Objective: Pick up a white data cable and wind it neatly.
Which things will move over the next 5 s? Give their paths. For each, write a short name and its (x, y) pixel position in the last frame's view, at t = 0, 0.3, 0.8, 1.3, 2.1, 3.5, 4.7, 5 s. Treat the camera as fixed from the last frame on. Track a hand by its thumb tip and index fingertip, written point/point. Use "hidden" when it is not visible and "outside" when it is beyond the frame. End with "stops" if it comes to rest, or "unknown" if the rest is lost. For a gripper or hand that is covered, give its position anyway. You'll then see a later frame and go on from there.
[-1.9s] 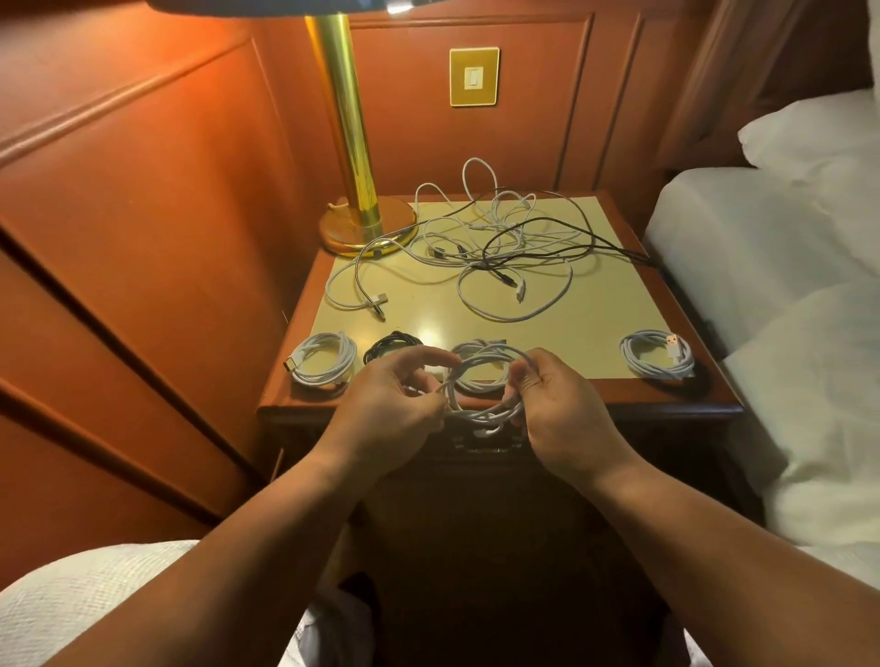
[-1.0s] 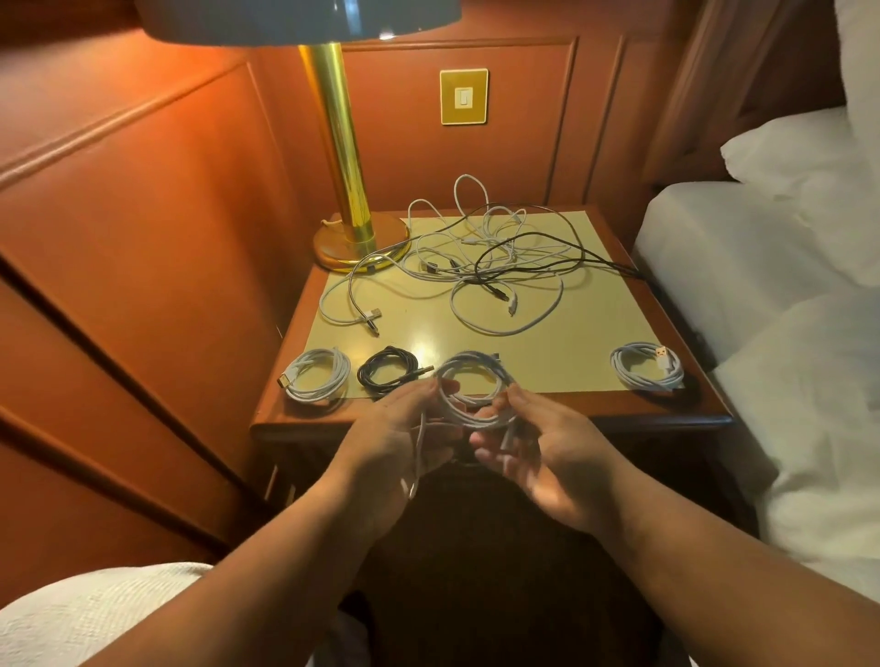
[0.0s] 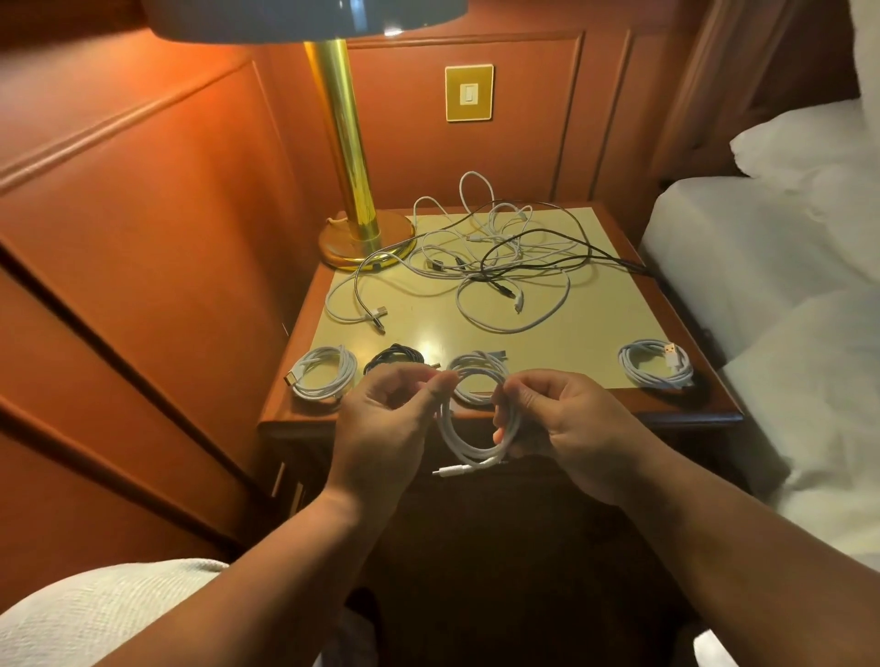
white data cable: (477, 418) (481, 409) (476, 414) (484, 403) (481, 377) (488, 419) (461, 418) (445, 398)
left hand: (459, 367)/(448, 375) (466, 395)/(456, 363) (470, 398)/(453, 354) (458, 411)/(478, 342) (452, 380)/(475, 391) (458, 396)/(471, 391) (443, 383)/(457, 364) (443, 392)/(437, 349)
right hand: (510, 384)/(489, 409) (514, 378)/(491, 402) (500, 384)/(485, 405) (510, 381)/(499, 399) (513, 375)/(489, 386) (500, 370)/(468, 375) (468, 387)/(466, 385) (462, 406)/(450, 424)

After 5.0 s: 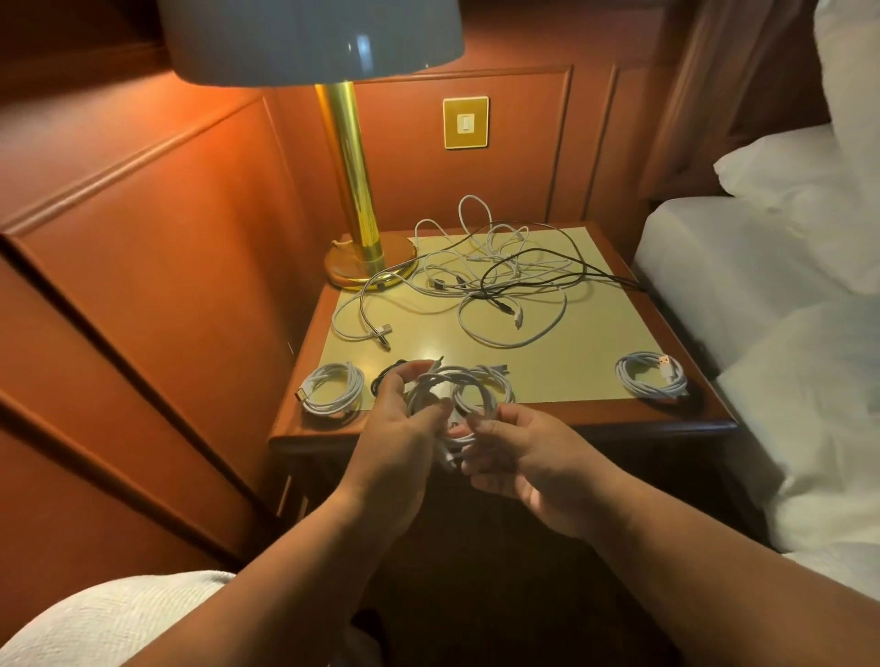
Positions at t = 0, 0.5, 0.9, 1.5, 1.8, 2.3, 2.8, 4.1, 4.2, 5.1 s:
white data cable: (451, 410) (479, 411) (537, 382) (567, 388) (567, 382) (578, 376) stops
white data cable: (487, 301) (487, 301) (487, 301) (487, 301) (487, 301) (487, 301) (487, 301) (491, 317) (493, 318) (507, 268)
coiled white cable: (484, 386) (484, 386) (484, 386) (484, 386) (484, 386) (484, 386) (514, 372) (501, 382) stops
left hand: (449, 403)/(444, 363) (450, 415)/(457, 363) (525, 374)/(539, 345) (589, 376)/(597, 346) (592, 401)/(602, 349) (567, 422)/(571, 324) (527, 402)/(532, 334) (452, 330)/(469, 315) (461, 335)/(480, 311) (472, 244)/(467, 251)
right hand: (468, 417)/(456, 434) (500, 430)/(495, 445) (579, 377)/(575, 408) (615, 387)/(618, 340) (617, 381)/(618, 345) (620, 379)/(630, 335) (597, 393)/(599, 338) (522, 335)/(513, 334) (524, 341)/(517, 340) (562, 246)/(548, 272)

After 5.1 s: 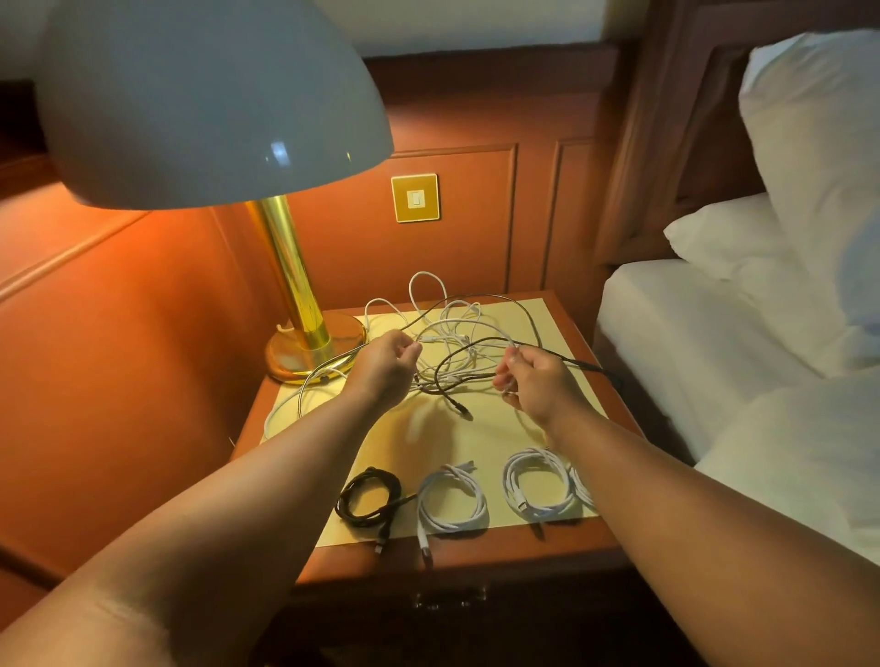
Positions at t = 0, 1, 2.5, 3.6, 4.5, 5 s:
white data cable: (461, 352) (544, 326) (512, 375) (521, 376) (522, 380) (529, 370)
left hand: (416, 339)/(413, 344) (523, 353)/(539, 351) (496, 357)/(488, 359) (495, 361)/(484, 353) (482, 363)/(472, 366) (471, 390)/(459, 373)
right hand: (509, 344)/(495, 373) (568, 333)/(550, 322) (500, 340)/(503, 364) (498, 336)/(513, 361) (535, 325)/(524, 328) (519, 338)/(515, 346)

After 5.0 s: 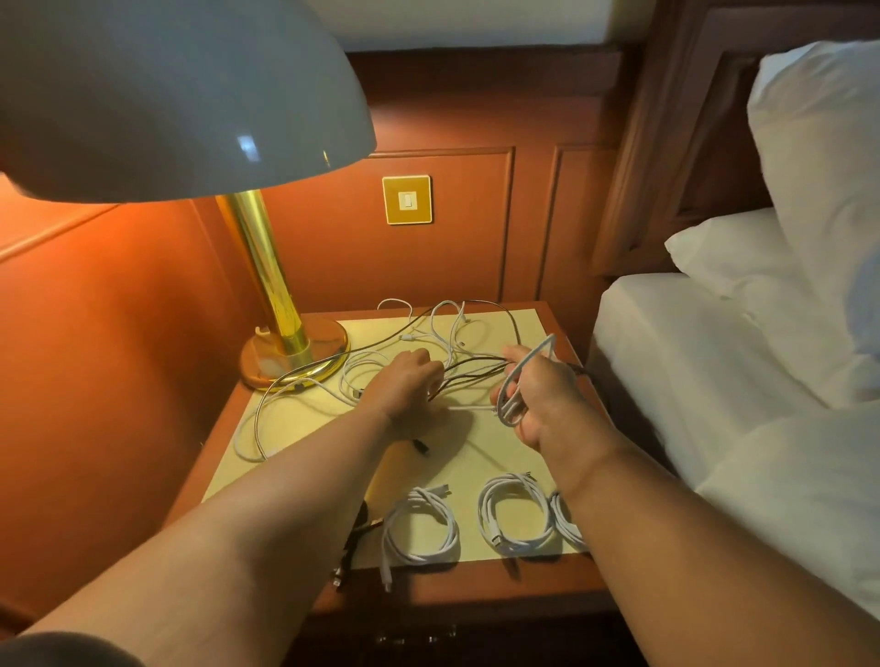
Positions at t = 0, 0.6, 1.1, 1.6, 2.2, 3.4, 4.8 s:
white data cable: (513, 388) (476, 426) (471, 371) (468, 449) (471, 400) outside outside
left hand: (451, 406)/(439, 387) (431, 412)/(459, 368) (425, 403)/(435, 385) (441, 400)/(433, 395) (427, 379)/(424, 398) (170, 538)/outside outside
right hand: (502, 355)/(497, 362) (447, 373)/(469, 403) (489, 337)/(475, 339) (419, 433)/(434, 427) (461, 331)/(470, 373) outside outside

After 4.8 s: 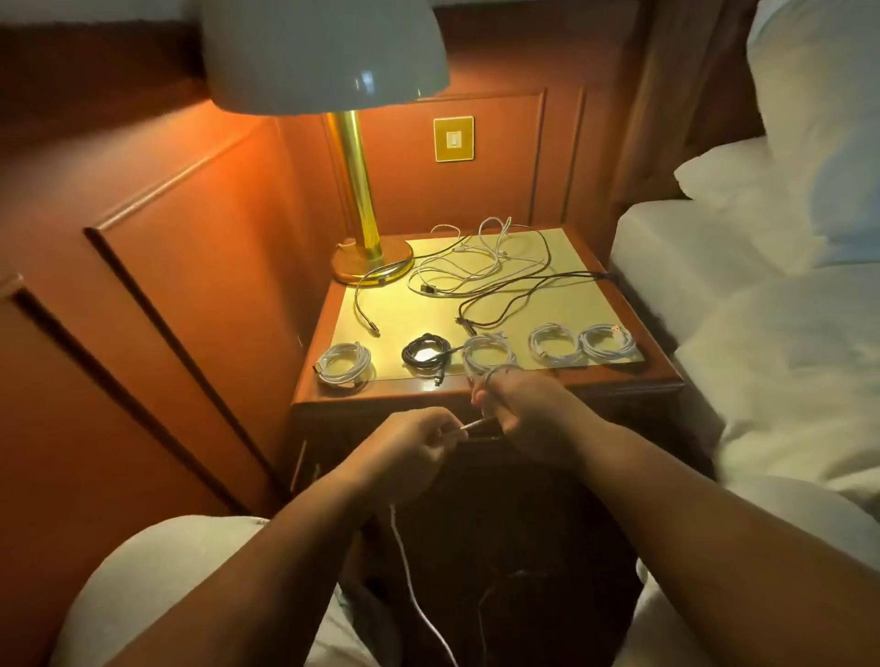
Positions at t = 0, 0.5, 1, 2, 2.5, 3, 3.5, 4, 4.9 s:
white data cable: (467, 429) (456, 421) (460, 402) (469, 400) (485, 393) (462, 404) (489, 376) (467, 417) (490, 380)
left hand: (456, 438)/(473, 439) (462, 373)/(481, 387) (470, 417)/(483, 415) (454, 379)/(485, 391) (471, 416)/(468, 424) (462, 376)/(481, 390) (479, 421)/(485, 432) (468, 378)/(476, 391) (467, 414)/(474, 425)
right hand: (483, 398)/(470, 400) (459, 368)/(452, 397) (447, 378)/(427, 357) (475, 347)/(440, 367) (464, 401)/(469, 415) (477, 355)/(482, 377) (462, 387)/(466, 399) (464, 366)/(489, 401) (459, 389)/(472, 407)

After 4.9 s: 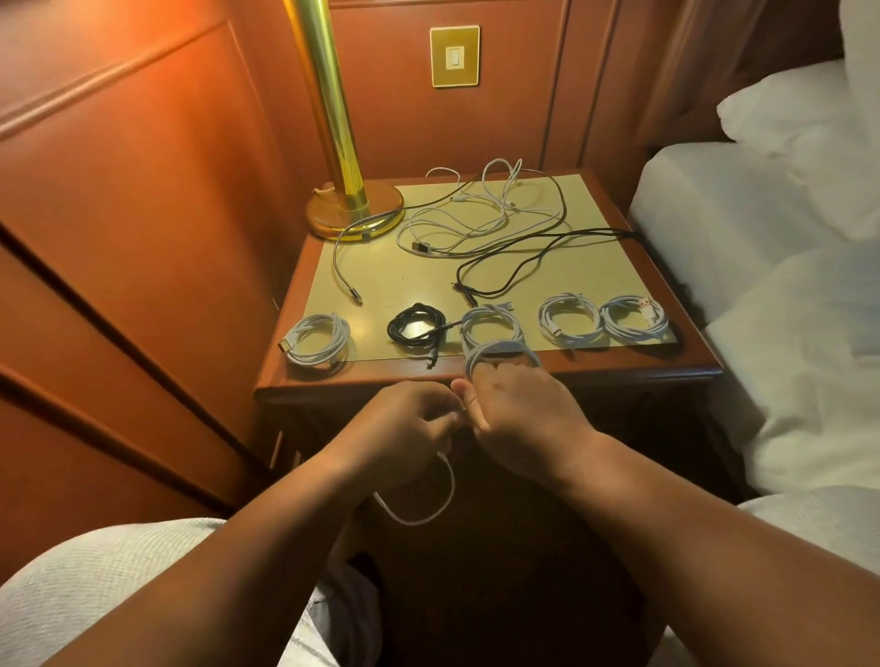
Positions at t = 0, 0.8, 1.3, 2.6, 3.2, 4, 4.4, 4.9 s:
white data cable: (495, 369) (457, 399) (488, 356) (473, 399) (486, 399) (464, 403) (497, 385) (499, 382)
left hand: (465, 411)/(473, 425) (449, 357)/(493, 371) (477, 420)/(484, 442) (460, 360)/(457, 394) (457, 376)/(465, 376) (475, 416)/(470, 364) (456, 409)/(464, 377) (475, 390)/(489, 399)
right hand: (456, 379)/(471, 399) (475, 335)/(494, 381) (448, 377)/(456, 389) (476, 340)/(453, 372) (484, 344)/(489, 372) (461, 354)/(457, 373) (501, 330)/(494, 352) (517, 335)/(479, 352)

